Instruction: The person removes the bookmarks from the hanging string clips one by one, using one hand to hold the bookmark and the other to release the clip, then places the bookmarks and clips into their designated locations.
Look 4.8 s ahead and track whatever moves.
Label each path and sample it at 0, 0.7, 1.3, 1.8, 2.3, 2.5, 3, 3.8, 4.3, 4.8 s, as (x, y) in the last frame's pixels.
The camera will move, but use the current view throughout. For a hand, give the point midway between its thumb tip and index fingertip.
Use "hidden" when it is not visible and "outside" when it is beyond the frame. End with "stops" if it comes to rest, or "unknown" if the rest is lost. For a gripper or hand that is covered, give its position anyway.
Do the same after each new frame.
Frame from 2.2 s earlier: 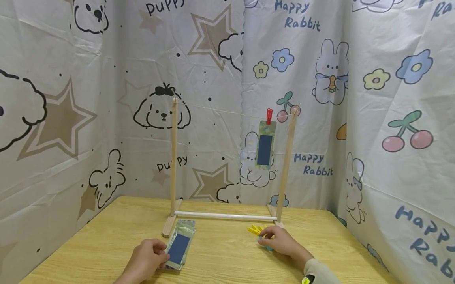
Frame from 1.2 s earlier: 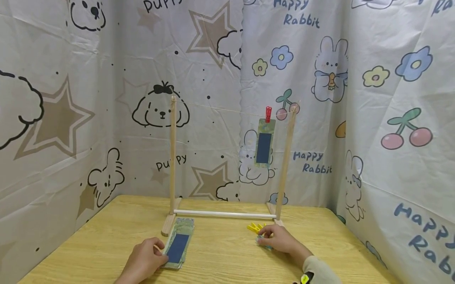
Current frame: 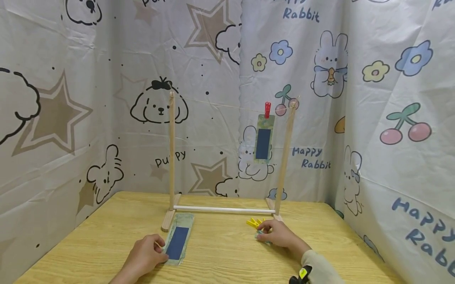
left hand: (169, 249) (169, 248) (169, 244) (168, 238) (181, 229) (186, 227) (196, 216) (208, 197) (211, 188) (220, 183)
right hand: (255, 231) (255, 231) (256, 223) (258, 212) (264, 202) (268, 198) (273, 185) (276, 171) (277, 165) (281, 156)

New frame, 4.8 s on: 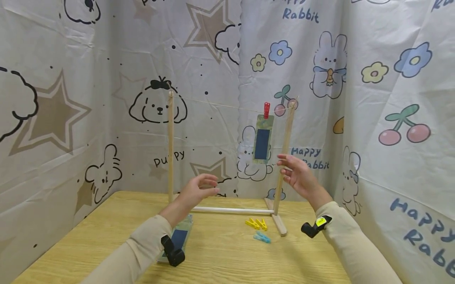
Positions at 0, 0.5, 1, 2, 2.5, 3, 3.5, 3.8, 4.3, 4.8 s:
left hand: (219, 183) (227, 177) (227, 170) (234, 164) (237, 160) (242, 159) (250, 159) (251, 158) (256, 157) (257, 158)
right hand: (280, 156) (277, 150) (275, 147) (273, 139) (273, 136) (270, 135) (271, 134) (271, 132) (271, 127) (276, 120)

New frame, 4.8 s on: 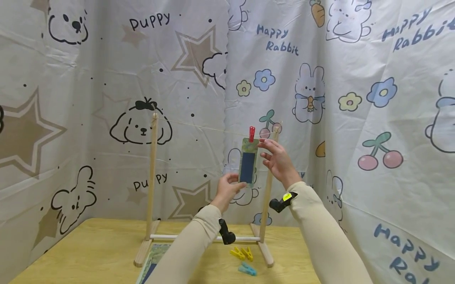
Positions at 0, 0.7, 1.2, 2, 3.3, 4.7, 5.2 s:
green bookmark with dark blue panel: (247, 163) (247, 164) (246, 164) (246, 164) (245, 164) (239, 162) (236, 165)
left hand: (243, 179) (241, 179) (241, 180) (240, 180) (238, 179) (232, 177) (230, 180)
right hand: (261, 141) (260, 132) (254, 129) (249, 131) (256, 127) (262, 124) (257, 128)

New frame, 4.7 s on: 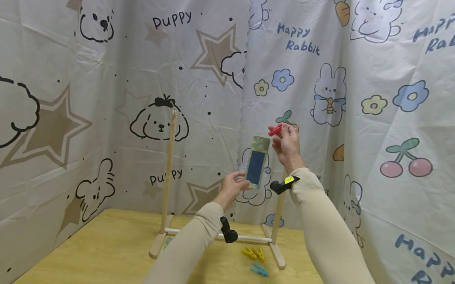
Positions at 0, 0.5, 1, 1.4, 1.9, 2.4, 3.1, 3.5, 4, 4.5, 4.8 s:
green bookmark with dark blue panel: (256, 163) (253, 165) (249, 167) (247, 167) (245, 171) (242, 174) (241, 182) (237, 182) (232, 180) (231, 182) (230, 185)
red clothespin: (275, 130) (271, 136) (268, 139) (268, 142) (266, 150) (264, 158) (264, 166) (267, 169) (266, 173) (268, 176) (267, 179)
left hand: (247, 177) (245, 180) (241, 183) (239, 183) (237, 186) (234, 191) (232, 196) (230, 197) (225, 195) (222, 197) (221, 200)
right hand: (280, 125) (275, 129) (270, 132) (270, 135) (266, 143) (264, 150) (263, 157) (266, 161) (265, 164) (267, 167) (266, 170)

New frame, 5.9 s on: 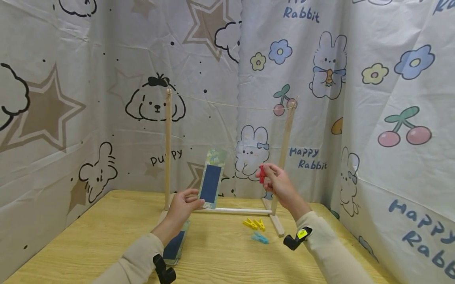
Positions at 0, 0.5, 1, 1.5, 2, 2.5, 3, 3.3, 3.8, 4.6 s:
green bookmark with dark blue panel: (211, 179) (207, 187) (203, 195) (189, 204) (182, 211) (181, 225) (175, 235) (174, 239) stops
red clothespin: (262, 174) (263, 182) (263, 192) (271, 207) (271, 216) (271, 222) (271, 227) (271, 228) stops
left hand: (203, 194) (198, 203) (195, 211) (182, 219) (174, 226) (174, 235) (169, 241) stops
right hand: (259, 166) (260, 173) (260, 183) (267, 197) (266, 205) (266, 212) (266, 217) (266, 217) stops

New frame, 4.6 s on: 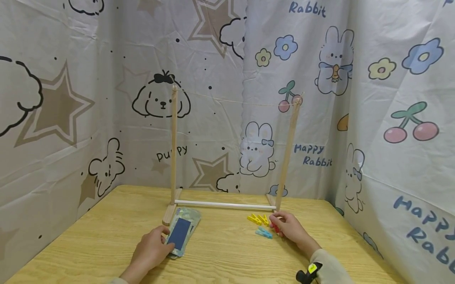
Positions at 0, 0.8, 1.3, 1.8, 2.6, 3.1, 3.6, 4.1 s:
right hand: (268, 215) (266, 221) stops

